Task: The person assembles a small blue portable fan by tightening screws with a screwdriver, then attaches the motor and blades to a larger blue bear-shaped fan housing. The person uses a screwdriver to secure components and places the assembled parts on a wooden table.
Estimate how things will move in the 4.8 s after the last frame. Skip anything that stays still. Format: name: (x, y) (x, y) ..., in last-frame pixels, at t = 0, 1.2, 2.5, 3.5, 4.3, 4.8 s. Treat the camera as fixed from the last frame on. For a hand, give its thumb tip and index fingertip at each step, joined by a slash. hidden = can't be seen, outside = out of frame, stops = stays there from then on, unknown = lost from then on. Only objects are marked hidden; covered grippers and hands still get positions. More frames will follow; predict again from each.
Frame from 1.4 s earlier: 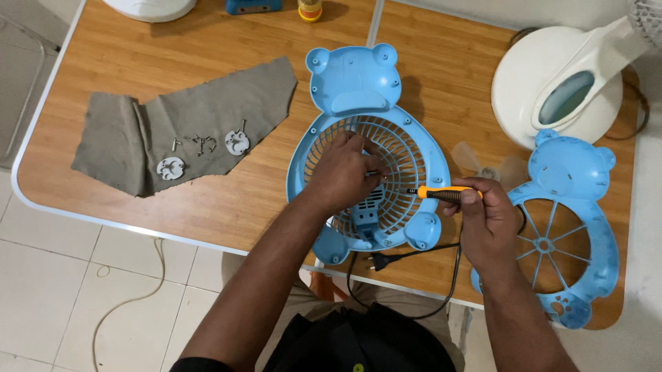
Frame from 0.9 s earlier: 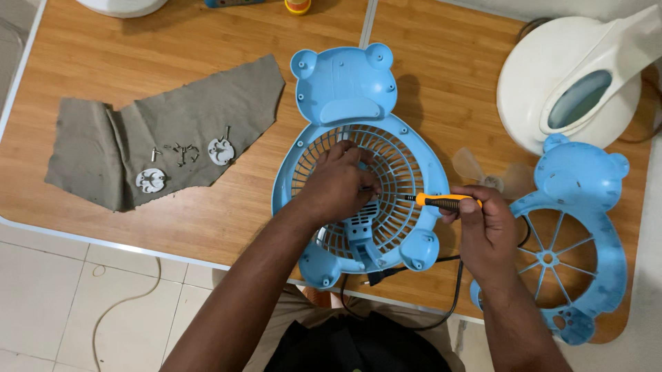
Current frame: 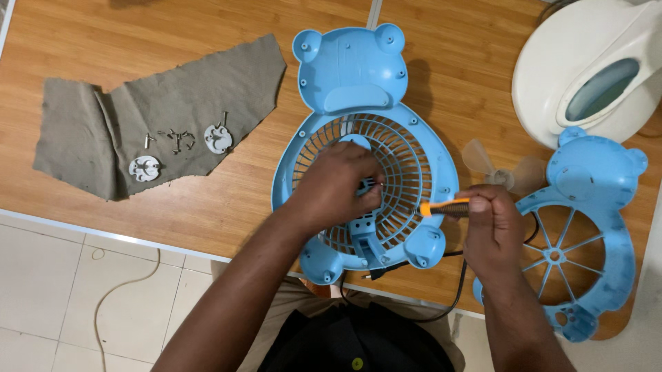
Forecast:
orange and black screwdriver: (443, 208) (388, 229) (373, 223) (378, 215) (382, 226) (383, 223)
blue bear-shaped fan housing with grille and motor: (362, 165) (356, 158) (345, 159) (343, 165) (352, 150) (354, 146)
left hand: (375, 192)/(375, 182) (307, 212)/(260, 167) (297, 214)/(257, 172) (299, 215)/(256, 173) (350, 192)/(361, 166) (350, 210)/(363, 166)
right hand: (476, 199)/(463, 197) (381, 231)/(378, 221) (364, 231)/(377, 223) (366, 228)/(377, 214) (376, 230)/(381, 208) (379, 226)/(385, 206)

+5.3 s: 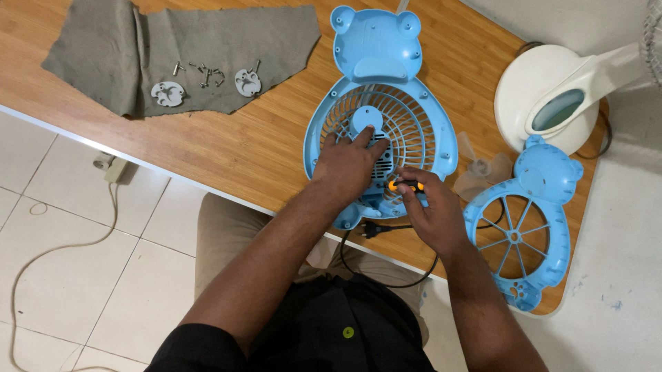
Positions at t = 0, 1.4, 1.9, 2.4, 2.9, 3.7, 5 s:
orange and black screwdriver: (404, 186) (398, 188) (399, 188) (396, 190) (400, 183) (400, 181) (392, 180)
left hand: (365, 171)/(385, 139) (368, 178)/(373, 134) (366, 179)/(373, 133) (365, 182)/(371, 135) (366, 184)/(370, 139) (365, 179)/(378, 126) (367, 179)/(379, 125)
right hand: (401, 188)/(405, 176) (394, 195)/(411, 185) (398, 196)/(405, 178) (394, 199)/(404, 172) (401, 192)/(409, 176) (398, 190)/(420, 182) (394, 189)/(412, 173)

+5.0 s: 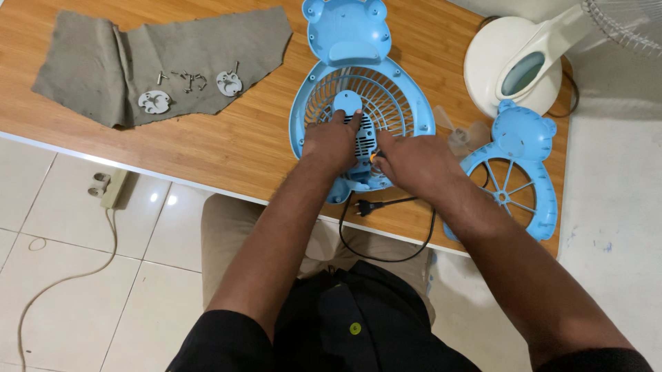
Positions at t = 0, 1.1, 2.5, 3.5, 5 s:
orange and black screwdriver: (375, 157) (378, 155) (379, 158) (381, 158) (406, 149)
left hand: (353, 163)/(358, 111) (351, 164)/(356, 112) (353, 151)/(351, 109) (348, 160)/(353, 109) (363, 154)/(377, 133)
right hand: (378, 165)/(392, 148) (377, 168)/(389, 145) (377, 163)/(400, 155) (379, 166)/(387, 147) (401, 149)/(420, 143)

